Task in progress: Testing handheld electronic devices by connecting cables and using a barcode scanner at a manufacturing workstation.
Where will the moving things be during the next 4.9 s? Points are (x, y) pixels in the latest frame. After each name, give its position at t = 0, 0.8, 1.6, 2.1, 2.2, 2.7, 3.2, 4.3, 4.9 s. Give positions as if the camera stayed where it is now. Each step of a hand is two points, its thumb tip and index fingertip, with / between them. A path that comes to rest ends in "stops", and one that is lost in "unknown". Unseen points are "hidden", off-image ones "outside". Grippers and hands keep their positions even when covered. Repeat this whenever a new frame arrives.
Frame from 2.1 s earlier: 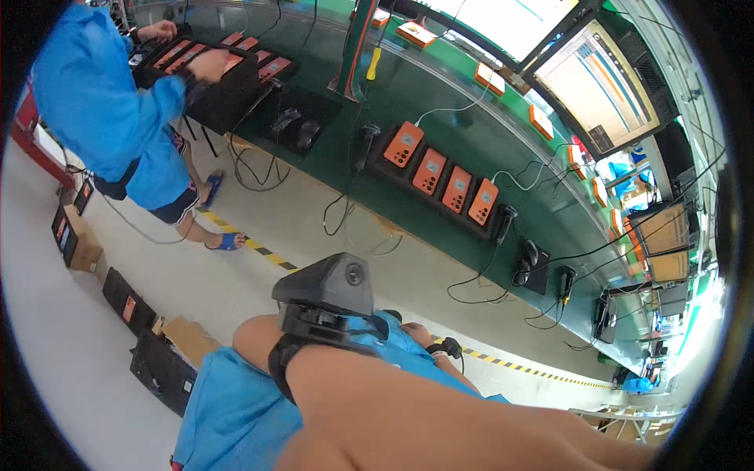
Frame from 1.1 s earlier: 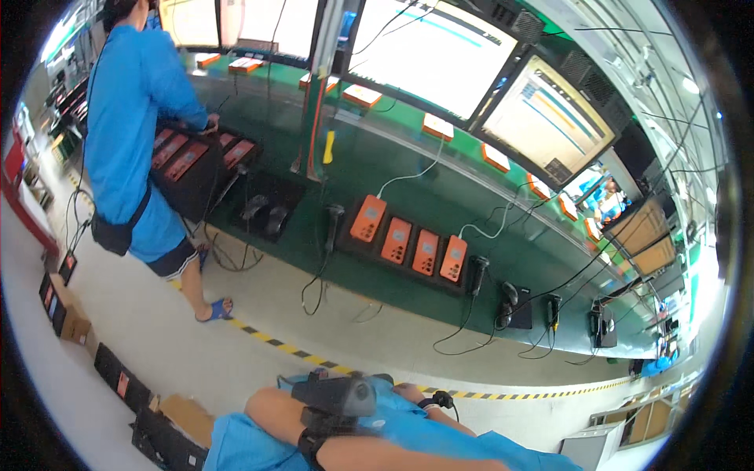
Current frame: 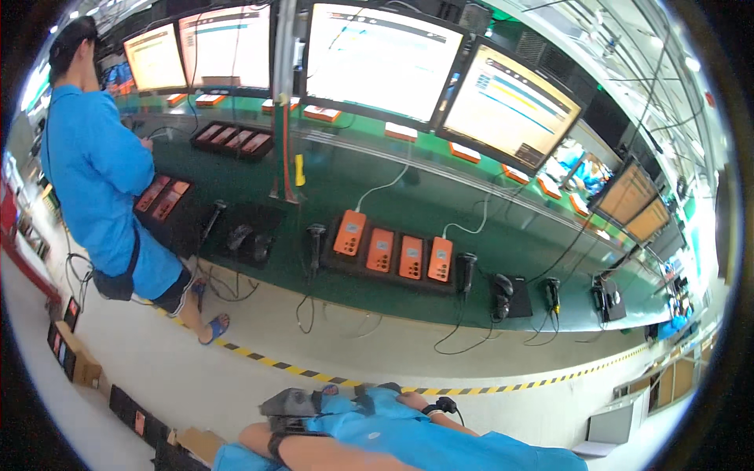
right hand: (393, 398)/(398, 397) (398, 399)/(402, 401) (398, 382)/(399, 382) (362, 360)/(366, 360) (354, 356)/(358, 357) (334, 353)/(335, 352) (336, 353)/(337, 353) (362, 374)/(361, 373) (375, 386)/(373, 383)

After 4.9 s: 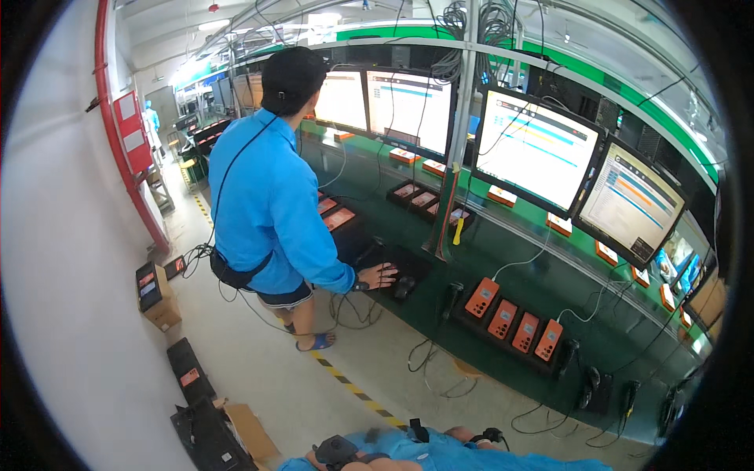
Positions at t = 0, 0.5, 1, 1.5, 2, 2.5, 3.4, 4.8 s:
white USB cable: (588, 318) (588, 318) (588, 318) (588, 318) (588, 318) (599, 293) (609, 274) (609, 274)
black barcode scanner: (568, 354) (568, 354) (568, 354) (568, 354) (568, 354) (568, 354) (569, 346) (530, 336)
left hand: outside outside outside/(479, 449) (459, 469)/(481, 461) (534, 344)/(537, 346) (478, 368)/(473, 369) (521, 339)/(526, 316) (517, 338)/(518, 316)
right hand: (444, 439)/(442, 436) (446, 448)/(445, 444) (455, 454)/(455, 453) (456, 431)/(455, 432) (508, 394)/(503, 400) (547, 328)/(551, 332) (563, 357)/(575, 357) (515, 350)/(531, 345)

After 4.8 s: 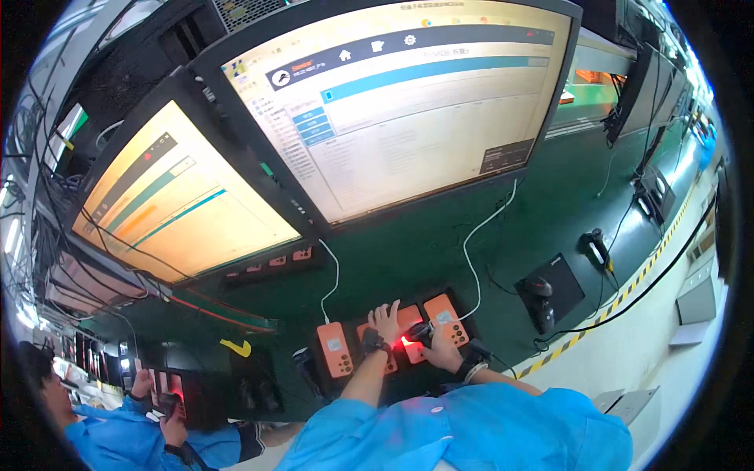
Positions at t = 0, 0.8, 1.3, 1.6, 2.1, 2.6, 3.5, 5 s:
white USB cable: (465, 244) (465, 244) (465, 244) (465, 244) (465, 244) (466, 237) (443, 249) (458, 251)
black barcode scanner: (422, 334) (424, 334) (427, 329) (428, 331) (482, 300) stops
left hand: (415, 323)/(396, 300) (416, 323)/(395, 299) (413, 321)/(394, 299) (418, 322)/(396, 298) (426, 336)/(401, 327) (415, 328)/(411, 318) (419, 335)/(417, 327) (326, 374)/(317, 370)
right hand: (422, 347)/(435, 323) (427, 348)/(437, 329) (430, 338)/(439, 319) (431, 341)/(442, 318) (478, 308)/(492, 302) (446, 309)/(446, 306) (411, 321)/(412, 320) (333, 321)/(338, 321)

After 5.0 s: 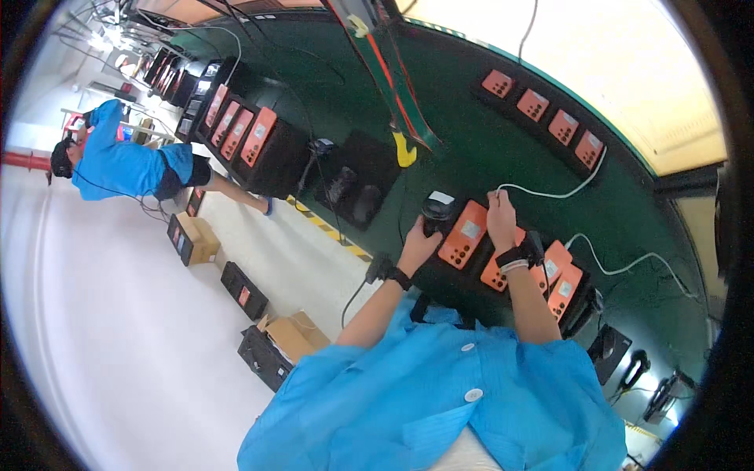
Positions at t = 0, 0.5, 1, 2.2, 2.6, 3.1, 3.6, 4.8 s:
white USB cable: (563, 195) (577, 204) (583, 196) (584, 223) (585, 217) (586, 224) (584, 224) (598, 208)
black barcode scanner: (436, 214) (466, 265) (489, 265) (447, 209) (432, 192) (438, 207) stops
orange smartphone: (501, 261) (501, 261) (501, 261) (501, 261) (501, 261) (501, 261) (500, 263) (511, 248)
left hand: (437, 231)/(429, 217) (466, 280)/(460, 271) (489, 278)/(482, 265) (453, 221)/(436, 213) (435, 203)/(418, 196) (477, 253)/(472, 231) (510, 252)/(510, 241) (442, 294)/(442, 289)
right hand: (492, 193)/(493, 196) (507, 244)/(526, 225) (509, 244)/(527, 221) (494, 257)/(513, 252) (487, 252)/(503, 248) (490, 250)/(508, 248) (514, 266)/(521, 261) (524, 227)/(529, 216)

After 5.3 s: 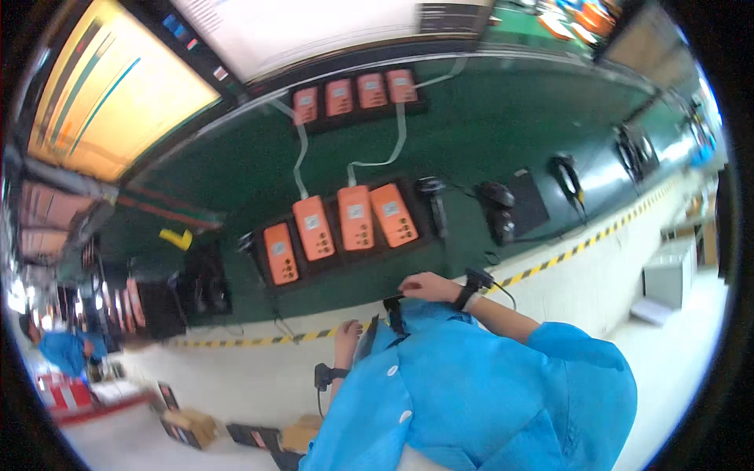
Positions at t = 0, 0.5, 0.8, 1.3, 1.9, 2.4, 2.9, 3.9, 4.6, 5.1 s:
barcode scanner with yellow tape: (569, 179) (569, 179) (565, 171) (545, 168) stops
black tray of orange phones: (355, 97) (355, 97) (355, 97) (355, 97) (371, 97) (518, 99) (533, 101) (585, 152) (592, 163) (592, 163)
orange smartphone: (402, 86) (402, 86) (402, 86) (402, 86) (415, 86) (551, 92) (562, 95) (610, 146) stops
black barcode scanner: hidden (627, 146) (627, 146) (627, 146) (627, 146) (627, 146) (627, 146) (627, 146) (618, 156) (614, 156)
left hand: (355, 323)/(358, 322) (396, 306)/(396, 306) (428, 353)/(426, 351) (519, 354)/(515, 355) (557, 354)/(551, 355) (556, 325)/(549, 324) (572, 283)/(569, 284) (572, 179)/(571, 176) (602, 156)/(594, 135) (601, 151)/(591, 131)
right hand: (405, 293)/(403, 288) (586, 248)/(587, 244) (559, 175)/(567, 165) (509, 123)/(504, 119) (442, 110)/(435, 98) (561, 123)/(559, 115) (576, 128)/(574, 115) (607, 181)/(605, 173) (614, 162)/(613, 164) (612, 163)/(613, 169)

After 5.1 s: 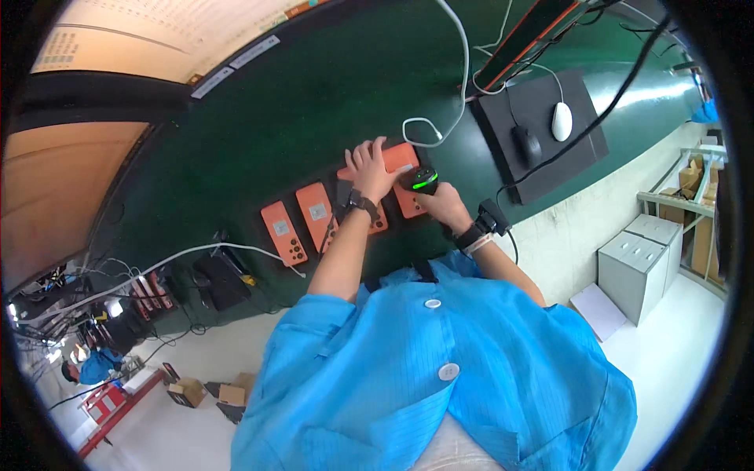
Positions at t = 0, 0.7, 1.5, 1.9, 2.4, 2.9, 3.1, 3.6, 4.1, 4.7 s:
barcode scanner with yellow tape: (232, 259) (232, 259) (232, 259) (232, 259) (232, 259) (232, 259) (232, 259) (256, 259) (275, 255) (257, 245)
orange smartphone: (404, 177) (406, 184) (411, 192) (416, 193) (415, 198) (420, 184) stops
black barcode scanner: (424, 185) (460, 154) stops
white USB cable: (462, 106) (406, 77) (438, 108) (457, 112) (435, 104) stops
white USB cable: (194, 248) (194, 248) (194, 248) (194, 248) (194, 248) (173, 251) (170, 247) (193, 232) (185, 222) (187, 216)
left hand: (407, 168)/(381, 136) (409, 173)/(389, 163) (411, 182)/(405, 170) (415, 184)/(410, 172) (409, 183)/(396, 171) (258, 276)/(265, 276) (251, 262)/(242, 262) (267, 258)/(272, 257) (289, 258)/(292, 262) (270, 244)/(258, 243)
right hand: (420, 197)/(429, 202) (400, 151)/(403, 125) (412, 156)/(407, 150) (412, 159)/(408, 152) (414, 169)/(408, 158) (299, 271)/(303, 255) (294, 257)/(300, 254) (296, 219)/(286, 192) (295, 218)/(285, 194) (326, 216)/(327, 210)

